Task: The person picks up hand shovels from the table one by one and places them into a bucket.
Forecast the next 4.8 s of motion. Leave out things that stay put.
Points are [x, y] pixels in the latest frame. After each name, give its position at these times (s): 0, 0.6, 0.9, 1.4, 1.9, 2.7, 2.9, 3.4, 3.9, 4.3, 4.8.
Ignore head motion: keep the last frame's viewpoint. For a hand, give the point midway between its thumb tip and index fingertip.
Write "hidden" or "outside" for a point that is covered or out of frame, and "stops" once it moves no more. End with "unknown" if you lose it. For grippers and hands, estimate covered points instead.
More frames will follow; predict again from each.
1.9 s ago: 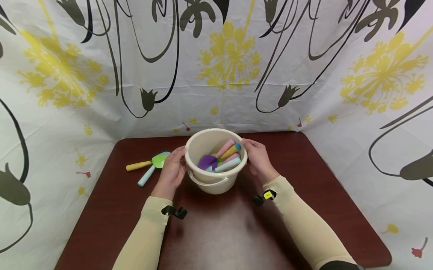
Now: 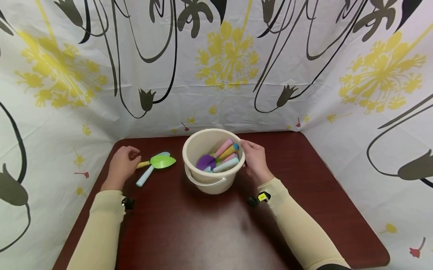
green toy shovel with yellow handle: [151, 162] [151, 163] [151, 163] [150, 162] [152, 158] [156, 153] [157, 152] [160, 154] [160, 157] [162, 158] [161, 151]
left hand: [144, 155] [140, 168] [139, 169] [139, 166] [138, 159] [144, 148] [146, 147] [152, 143] [154, 141] [156, 138] [156, 130]

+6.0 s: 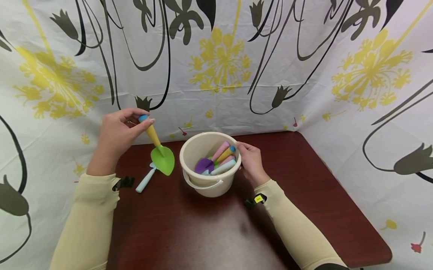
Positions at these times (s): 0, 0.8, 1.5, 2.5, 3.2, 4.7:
green toy shovel with yellow handle: [158, 145] [176, 135] [191, 140] [199, 154] [200, 155] [205, 157]
left hand: [154, 119] [172, 106] [190, 119] [205, 134] [210, 136] [216, 140]

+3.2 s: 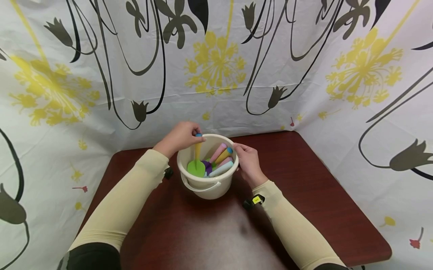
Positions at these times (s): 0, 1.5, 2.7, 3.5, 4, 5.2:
left hand: [207, 138] [213, 141] [213, 140] [196, 136] [168, 152] [146, 186]

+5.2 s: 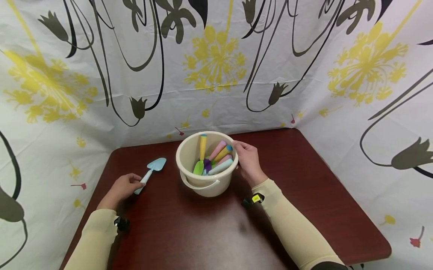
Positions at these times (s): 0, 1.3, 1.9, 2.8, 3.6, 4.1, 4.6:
light blue toy shovel: [149, 173] [148, 172] [144, 168] [146, 163] stops
left hand: [145, 183] [143, 184] [138, 173] [138, 163] [138, 158] [137, 155] [137, 152]

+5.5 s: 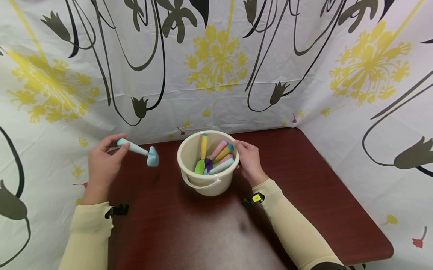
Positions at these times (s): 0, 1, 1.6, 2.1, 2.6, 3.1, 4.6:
light blue toy shovel: [140, 151] [143, 140] [155, 128] [173, 127] [188, 131] [198, 144] [209, 159]
left hand: [131, 139] [140, 126] [150, 112] [173, 110] [194, 114] [209, 124] [223, 147]

